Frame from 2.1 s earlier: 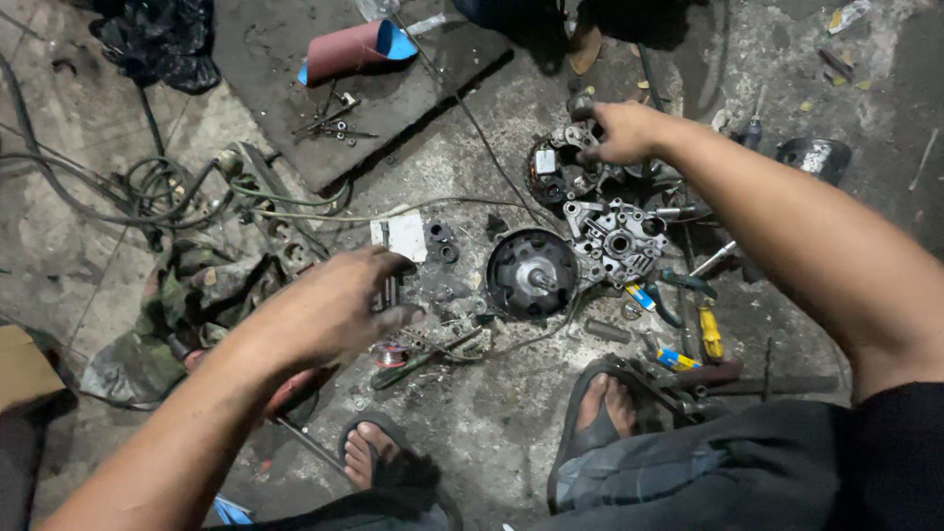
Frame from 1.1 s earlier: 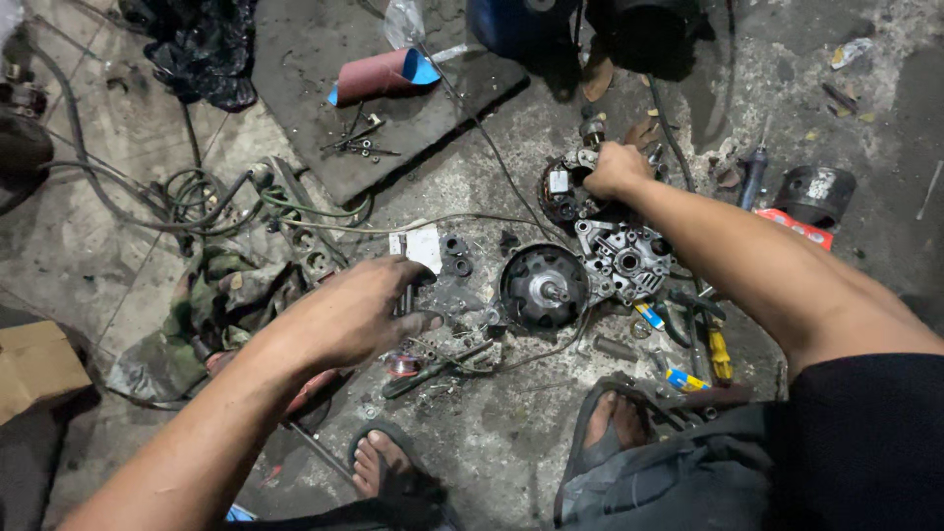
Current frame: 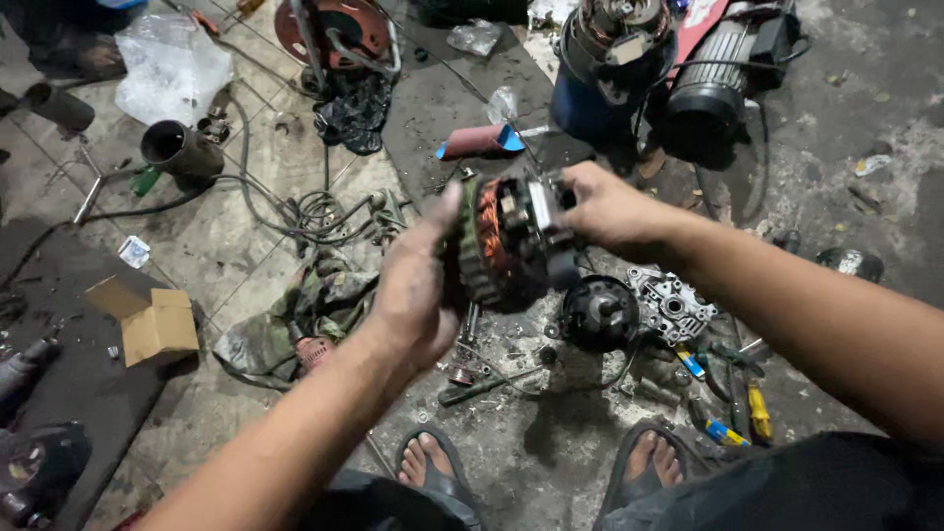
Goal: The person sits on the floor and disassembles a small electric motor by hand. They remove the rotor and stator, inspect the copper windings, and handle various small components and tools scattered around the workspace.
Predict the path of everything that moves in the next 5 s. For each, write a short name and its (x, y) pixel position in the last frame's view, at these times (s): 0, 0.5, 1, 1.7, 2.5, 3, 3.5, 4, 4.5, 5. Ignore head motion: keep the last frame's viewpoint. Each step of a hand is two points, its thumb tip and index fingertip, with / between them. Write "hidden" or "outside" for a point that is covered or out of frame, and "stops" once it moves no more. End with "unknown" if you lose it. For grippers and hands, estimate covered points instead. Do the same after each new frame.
copper-wound stator assembly: (512, 240) (476, 268) (512, 272) (524, 288) (526, 292) (514, 308) (511, 313) (508, 290) (520, 287) (517, 276)
left hand: (455, 192)/(495, 210) (450, 234)/(472, 235) (489, 249)/(510, 250) (512, 264)/(529, 269) (509, 271)/(528, 276) (431, 249)/(488, 248) (418, 247)/(473, 263) (406, 222)/(480, 223) (429, 226)/(492, 222) (430, 219)/(495, 216)
right hand: (544, 231)/(527, 209) (603, 271)/(594, 244) (594, 310)/(579, 276) (570, 316)/(566, 299) (585, 341)/(577, 309) (644, 318)/(634, 305) (638, 325)/(634, 309) (615, 326)/(608, 304) (621, 313)/(620, 292) (620, 311)/(616, 284)

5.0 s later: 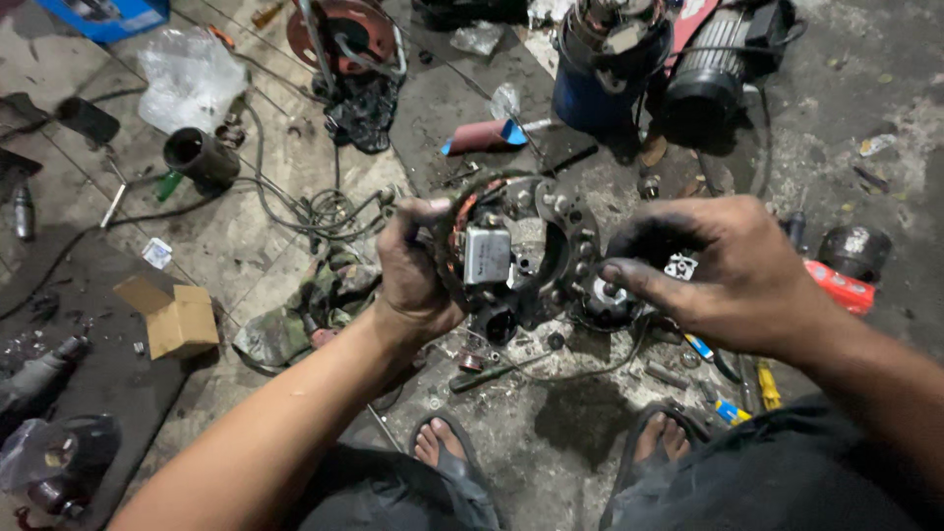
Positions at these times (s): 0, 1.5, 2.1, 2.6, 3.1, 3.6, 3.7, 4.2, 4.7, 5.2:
copper-wound stator assembly: (519, 251) (514, 201) (463, 184) (503, 203) (535, 232) (526, 232) (524, 223) (547, 262) (554, 268) (563, 278)
left hand: (436, 199)/(497, 195) (427, 178)/(464, 161) (363, 158)/(403, 145) (435, 166)/(484, 147) (442, 170)/(523, 160) (478, 202)/(525, 183) (502, 232)/(506, 223) (524, 299)/(531, 260) (512, 309)/(532, 275) (552, 214)/(546, 262)
right hand: (618, 278)/(613, 254) (589, 247)/(613, 233) (710, 197)/(713, 182) (631, 199)/(630, 171) (627, 221)/(620, 200) (632, 226)/(625, 195) (629, 222)/(618, 184) (632, 204)/(595, 198) (620, 216)/(575, 231) (556, 275)/(565, 226)

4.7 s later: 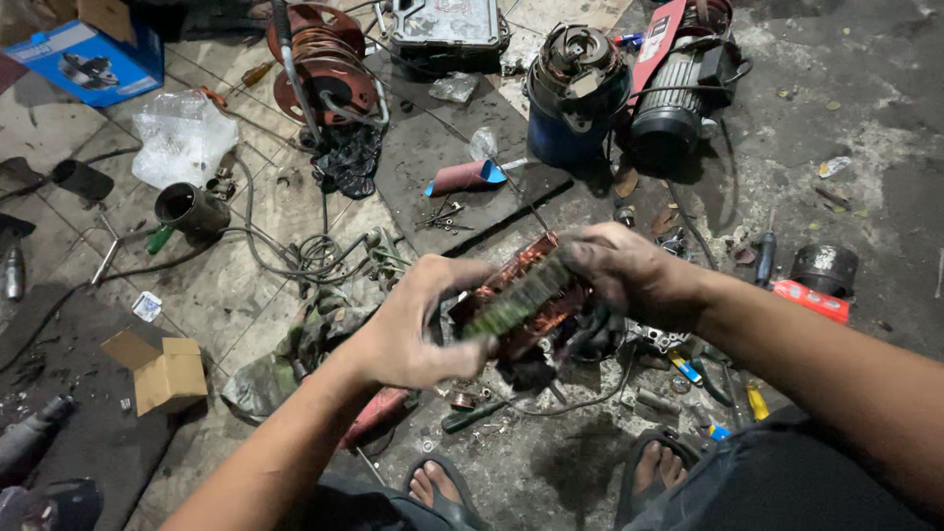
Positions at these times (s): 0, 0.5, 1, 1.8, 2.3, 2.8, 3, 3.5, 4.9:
copper-wound stator assembly: hidden hidden (456, 285) (476, 313) (435, 321) (472, 317) (506, 330) (490, 327) (517, 328)
left hand: (483, 348)/(503, 313) (518, 255)/(519, 299) (447, 260)/(459, 291) (435, 273)/(465, 285) (468, 276)/(481, 299) (498, 384)/(510, 358) (510, 391)/(499, 396) (421, 318)/(450, 231) (470, 310)/(521, 295)
right hand: (582, 253)/(546, 268) (528, 311)/(537, 263) (577, 234)/(550, 226) (587, 245)/(561, 231) (582, 248)/(560, 238) (586, 415)/(532, 243) (586, 430)/(548, 239) (572, 406)/(569, 245) (592, 452)/(574, 294)

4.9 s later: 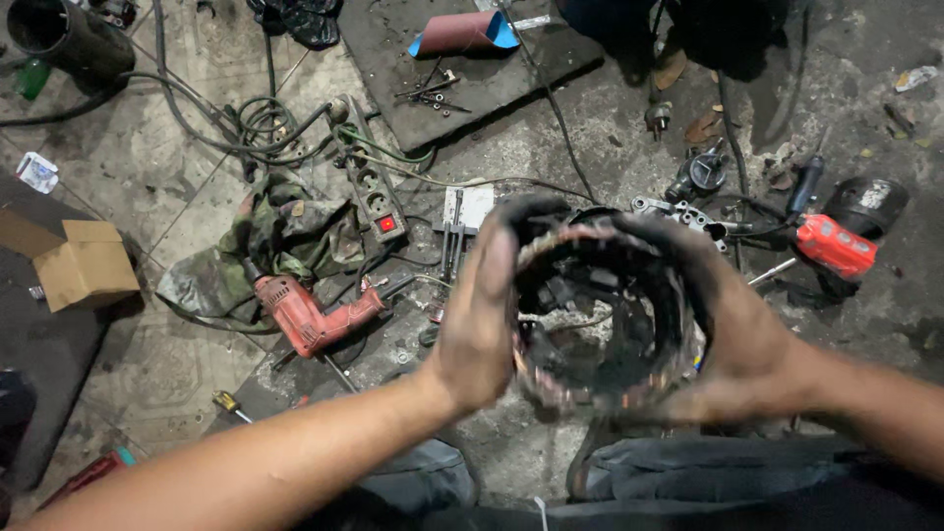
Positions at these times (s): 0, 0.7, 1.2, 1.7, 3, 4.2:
copper-wound stator assembly: (605, 314) (617, 111) (605, 119) (661, 127) stops
small cylindrical slip ring: hidden hidden hidden hidden (435, 193) (600, 216)
left hand: (494, 244)/(553, 215) (453, 393)/(435, 377) (452, 396)/(459, 357) (479, 401)/(479, 369) (427, 237)/(392, 145) (498, 292)/(476, 266)
right hand: (625, 427)/(633, 225) (588, 157)/(612, 86) (609, 176)/(602, 108) (560, 169)/(552, 113) (461, 211)/(417, 144) (608, 242)/(576, 193)

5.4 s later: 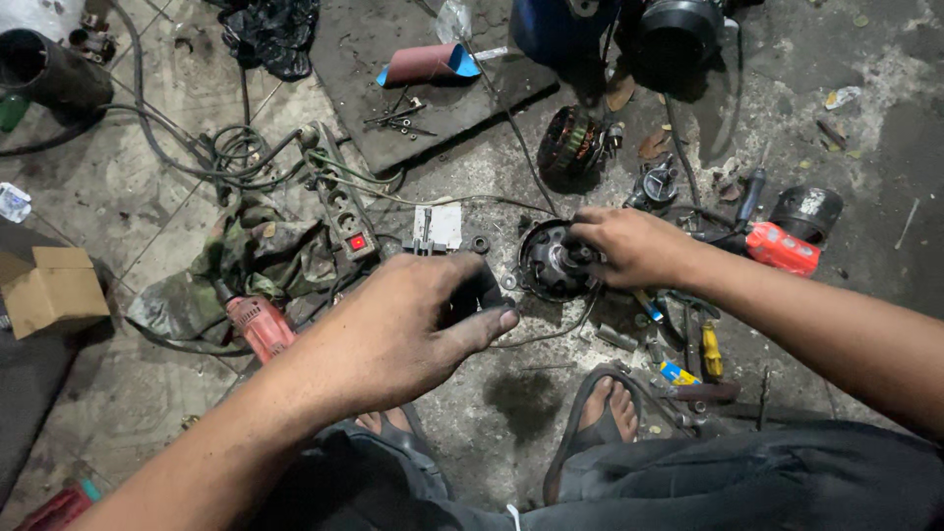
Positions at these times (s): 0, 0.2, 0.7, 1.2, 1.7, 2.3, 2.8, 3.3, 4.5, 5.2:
left hand: (511, 324)/(475, 306) (513, 327)/(479, 309) (513, 330)/(489, 310) (515, 331)/(481, 315) (519, 327)/(493, 308) (523, 328)/(495, 306) (519, 328)/(492, 306) (515, 331)/(491, 314) (537, 325)/(503, 309) (541, 326)/(502, 315)

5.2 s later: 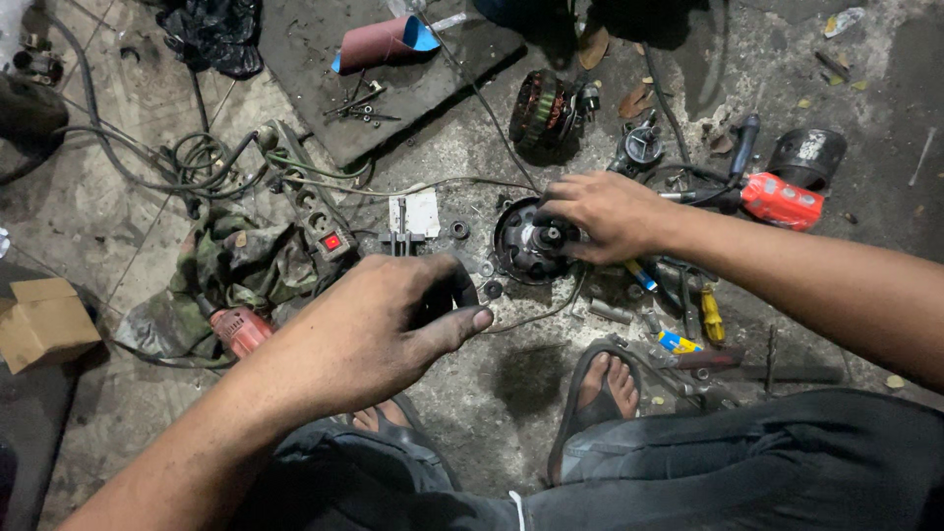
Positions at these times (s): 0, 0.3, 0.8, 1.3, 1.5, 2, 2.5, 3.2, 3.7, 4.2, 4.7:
small cylindrical slip ring: (550, 235) (549, 234) (549, 233) (550, 233) (548, 233) (548, 235) (549, 235) (524, 210) (507, 241) (483, 260) (489, 264)
left hand: (493, 323)/(457, 313) (486, 324)/(463, 304) (486, 324)/(464, 307) (486, 322)/(464, 305) (486, 323)/(460, 305) (493, 324)/(462, 312) (490, 325)/(461, 313) (482, 278)/(455, 274) (482, 258)/(480, 268) (448, 257)/(427, 272) (459, 262)/(430, 279)
right hand: (570, 253)/(541, 210) (569, 251)/(540, 213) (568, 252)/(542, 216) (567, 250)/(539, 216) (565, 250)/(540, 216) (567, 253)/(542, 214) (569, 253)/(545, 214) (535, 242)/(518, 191) (535, 271)/(515, 204) (631, 261)/(623, 166) (625, 262)/(609, 243)

